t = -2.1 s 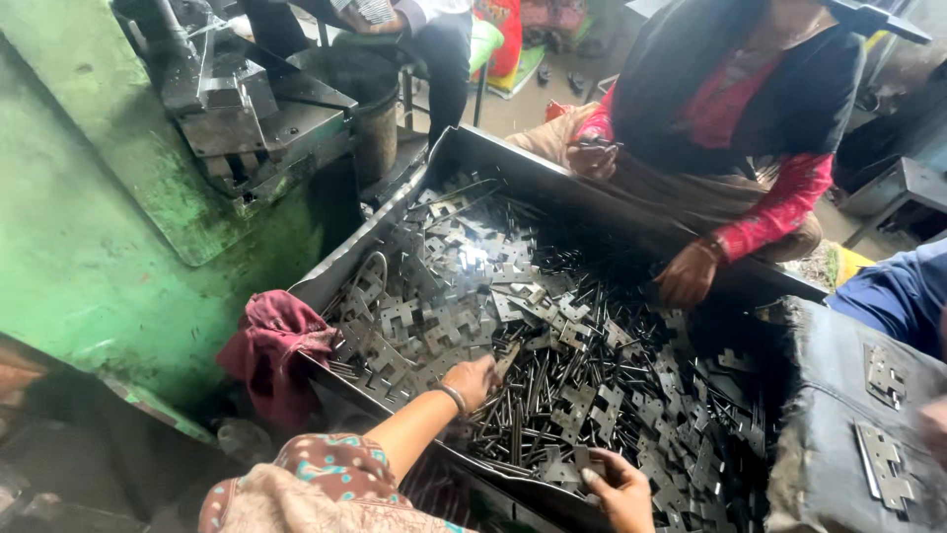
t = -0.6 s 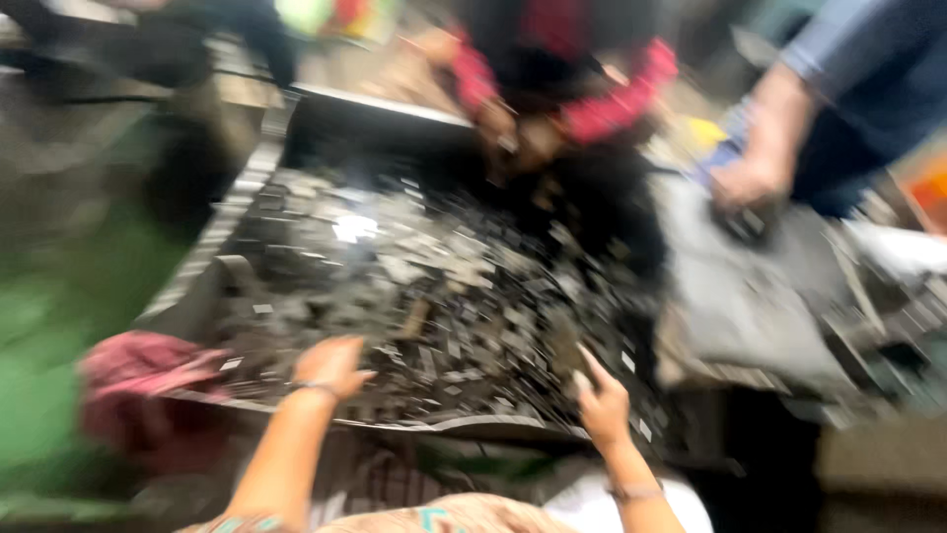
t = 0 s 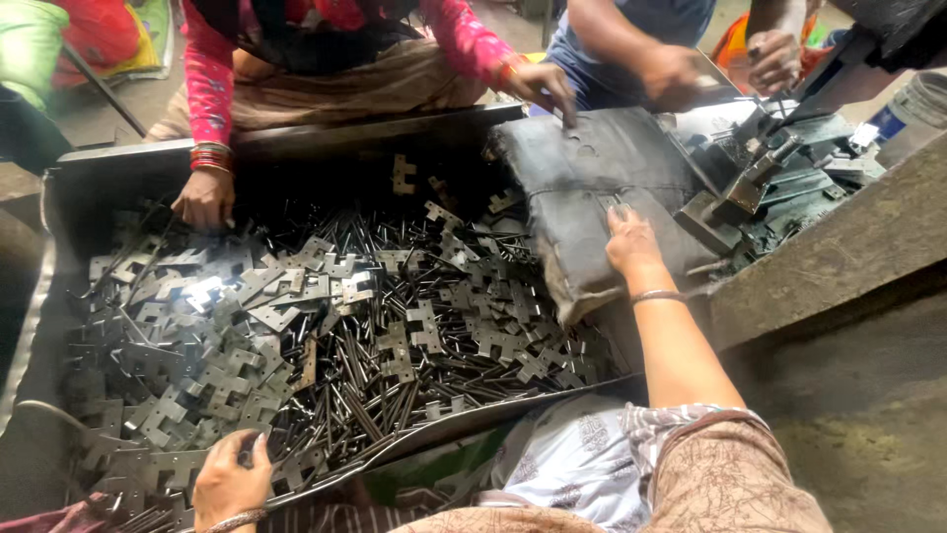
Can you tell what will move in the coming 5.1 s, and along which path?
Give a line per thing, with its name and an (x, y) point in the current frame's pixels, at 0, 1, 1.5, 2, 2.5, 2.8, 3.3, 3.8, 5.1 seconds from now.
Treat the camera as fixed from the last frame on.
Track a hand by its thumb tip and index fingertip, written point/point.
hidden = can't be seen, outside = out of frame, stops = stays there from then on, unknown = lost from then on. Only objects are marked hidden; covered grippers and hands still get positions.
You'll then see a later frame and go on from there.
left hand: (258, 436)/(248, 429) (280, 431)/(269, 451) (317, 528)/(311, 498) outside outside outside outside outside (363, 378)/(362, 346)
right hand: (620, 230)/(617, 205) (484, 339)/(495, 343) (460, 359)/(473, 360) (457, 349)/(465, 335) (470, 354)/(475, 346) (462, 351)/(466, 345) (461, 345)/(465, 344) outside (452, 368)/(449, 356)

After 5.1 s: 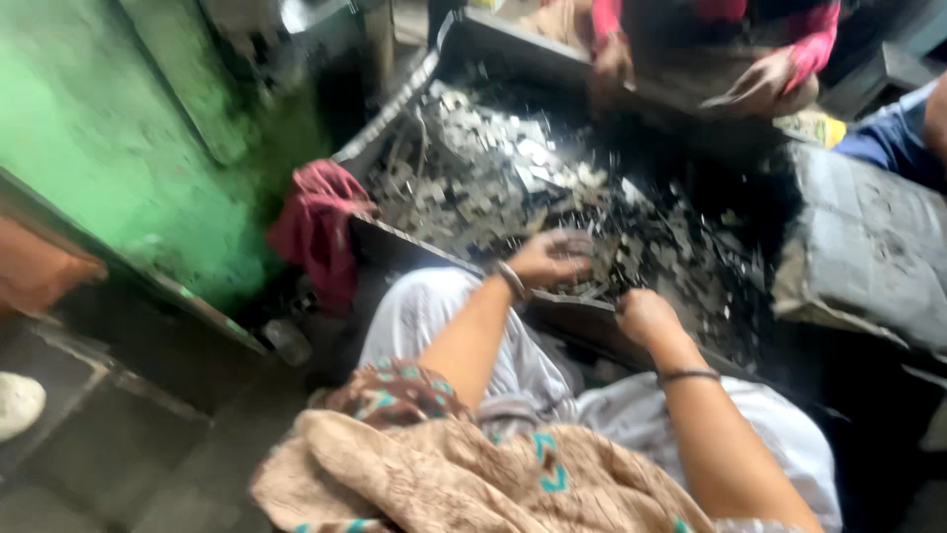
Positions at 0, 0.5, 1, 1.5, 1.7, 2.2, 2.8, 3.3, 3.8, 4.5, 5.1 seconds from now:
U-shaped bent metal rod tool: (372, 141) (372, 141) (372, 141) (372, 141) (484, 86) (462, 130) (531, 235) (537, 204) (472, 116) (516, 184) (596, 183)
left hand: (590, 262)/(596, 242) (528, 213)/(532, 209) (502, 205)/(499, 201) (448, 172)/(398, 158) (448, 172)/(438, 172) (523, 214)/(510, 236) (601, 332)/(591, 326) (438, 179)/(434, 166) (418, 202)/(417, 196) (426, 206)/(426, 202) (454, 223)/(455, 222)
right hand: (619, 318)/(620, 309) (608, 322)/(610, 315) (623, 316)/(630, 318) (626, 308)/(632, 310) (626, 308)/(631, 308) (626, 310)/(623, 308) (569, 273)/(556, 278) (577, 264)/(584, 231) (525, 196)/(544, 155) (559, 267)/(557, 219) (614, 262)/(635, 215)

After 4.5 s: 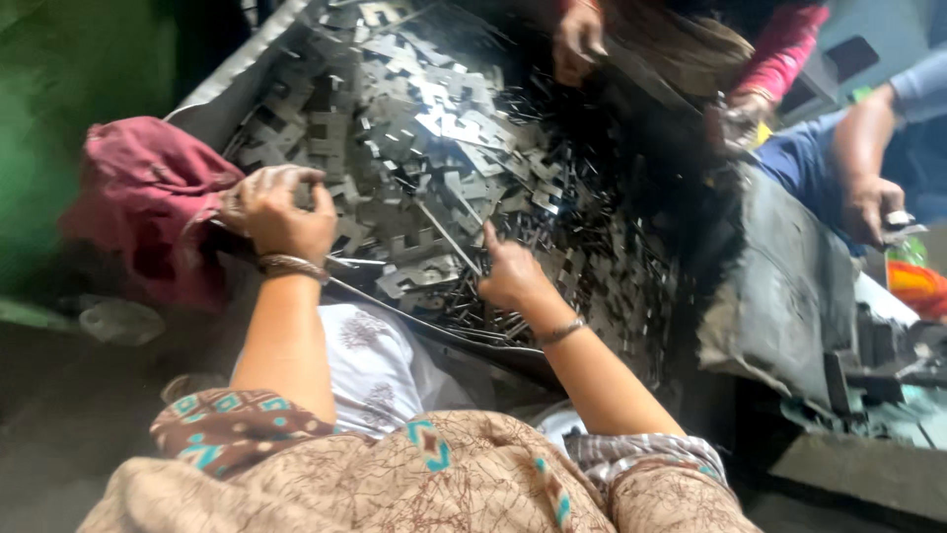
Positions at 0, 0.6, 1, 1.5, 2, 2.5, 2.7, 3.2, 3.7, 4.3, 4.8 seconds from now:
U-shaped bent metal rod tool: (462, 237) (545, 230) (538, 262) (690, 300) (666, 321) (634, 350) (633, 346) (638, 320) (582, 284) (674, 330) (637, 223)
left hand: (317, 186)/(317, 183) (357, 217)/(359, 217) (345, 222)/(349, 219) (447, 281)/(449, 270) (457, 283)/(462, 274) (454, 296)/(457, 287) (454, 297)/(454, 291) (454, 302)/(453, 297) (445, 307)/(441, 305) (442, 307)/(442, 305) (426, 304)/(423, 305)
right hand: (488, 282)/(492, 217) (549, 279)/(581, 224) (551, 317)/(575, 255) (655, 325)/(674, 317) (646, 330)/(670, 344) (629, 364)/(635, 372) (635, 381)/(643, 374) (665, 353)/(665, 341) (582, 274)/(592, 262) (660, 326)/(680, 330) (629, 209)/(642, 207)

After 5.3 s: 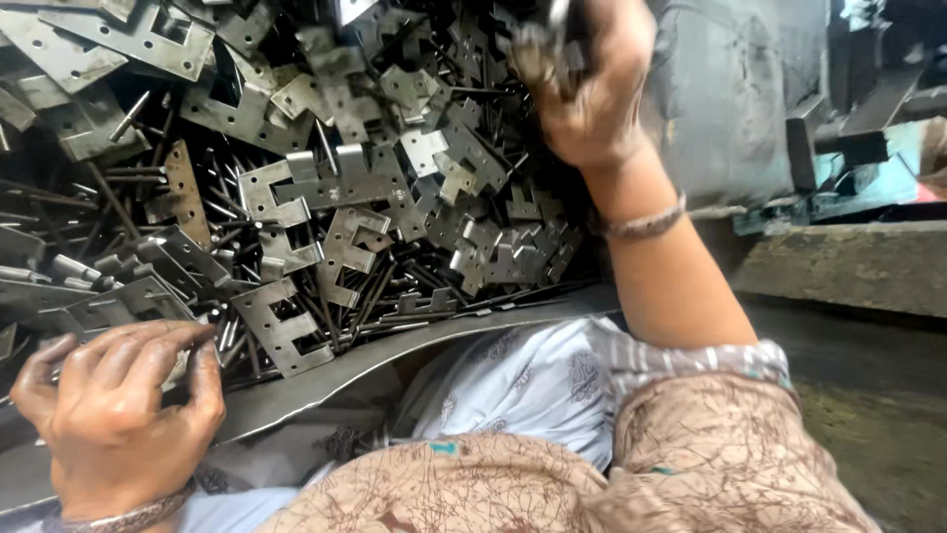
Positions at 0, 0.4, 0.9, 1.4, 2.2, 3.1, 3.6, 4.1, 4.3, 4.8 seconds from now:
U-shaped bent metal rod tool: (559, 33) (577, 149) (389, 65) (297, 68) (409, 215) hidden hidden hidden hidden hidden
notched steel hinge leaf: hidden hidden hidden hidden hidden hidden (410, 200) (395, 178) (394, 171) (425, 181)
left hand: (193, 349)/(190, 350) (213, 347)/(205, 345) (208, 353)/(204, 349) (217, 338)/(210, 333) (229, 326)/(215, 314) (244, 341)/(210, 275) (251, 315)/(241, 281) (230, 324)/(238, 296) (249, 329)/(259, 303) (154, 388)/(98, 296)
right hand: (538, 73)/(552, 53) (568, 169)/(579, 163) (376, 80)/(394, 17) (343, 32)/outside (361, 188)/(365, 129) (266, 252)/(189, 147) (338, 249)/(348, 202) (386, 216)/(393, 178) (372, 190)/(384, 160) (403, 195)/(409, 153)

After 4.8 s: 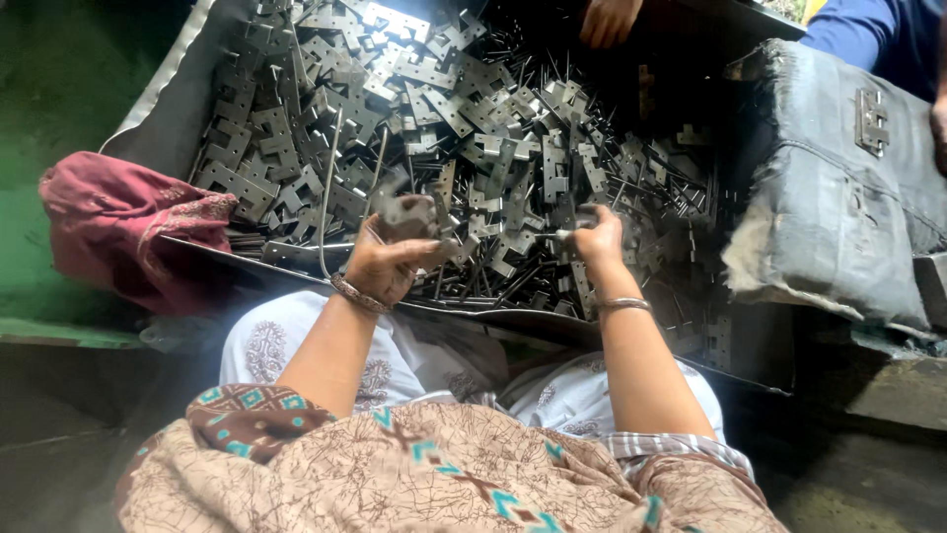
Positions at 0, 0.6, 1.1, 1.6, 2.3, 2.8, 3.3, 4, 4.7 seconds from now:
notched steel hinge leaf: (583, 227) (607, 280) (597, 264) (538, 260) (581, 250) (857, 208) (851, 208) (851, 208) hidden
notched steel hinge leaf: hidden (453, 207) (416, 185) (494, 283) (569, 252) (847, 205) (837, 208) (837, 208) hidden
notched steel hinge leaf: hidden hidden hidden hidden hidden hidden (570, 257) (603, 276) (578, 252)
notched steel hinge leaf: hidden hidden hidden hidden hidden (475, 216) (453, 229) (461, 217) (562, 256)
left hand: (432, 244)/(430, 194) (461, 206)/(462, 202) (427, 171)/(432, 168) (467, 229)/(504, 243) (555, 287)/(540, 235) (481, 266)/(468, 250) (452, 231)/(450, 220) (469, 236)/(472, 230) (540, 269)/(548, 259)
right hand: (565, 234)/(576, 209) (632, 266)/(611, 268) (606, 265)/(617, 229) (560, 281)/(549, 245) (598, 272)/(599, 239) (831, 228)/(863, 181) (577, 275)/(570, 230) (579, 281)/(591, 269) (593, 272)/(594, 240)

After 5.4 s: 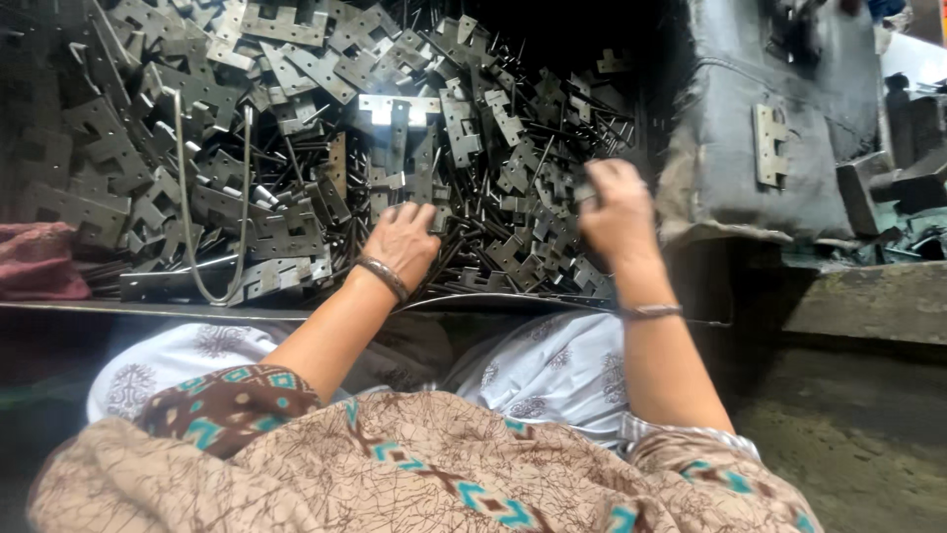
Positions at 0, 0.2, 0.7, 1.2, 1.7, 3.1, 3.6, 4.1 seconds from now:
notched steel hinge leaf: hidden (548, 217) (555, 218) (444, 244) hidden (415, 274) (738, 80) (759, 120)
left hand: (419, 251)/(422, 251) (426, 264)/(433, 242) (413, 259)/(419, 257) (387, 269)/(389, 262) (366, 282)/(362, 265) (408, 210)/(442, 239) (327, 236)/(287, 201) (319, 224)/(318, 202)
right hand: (588, 193)/(593, 167) (542, 240)/(548, 197) (562, 227)/(569, 211) (491, 242)/(459, 213) (492, 258)/(468, 252) (432, 291)/(429, 251) (748, 116)/(765, 81) (576, 127)/(579, 93)

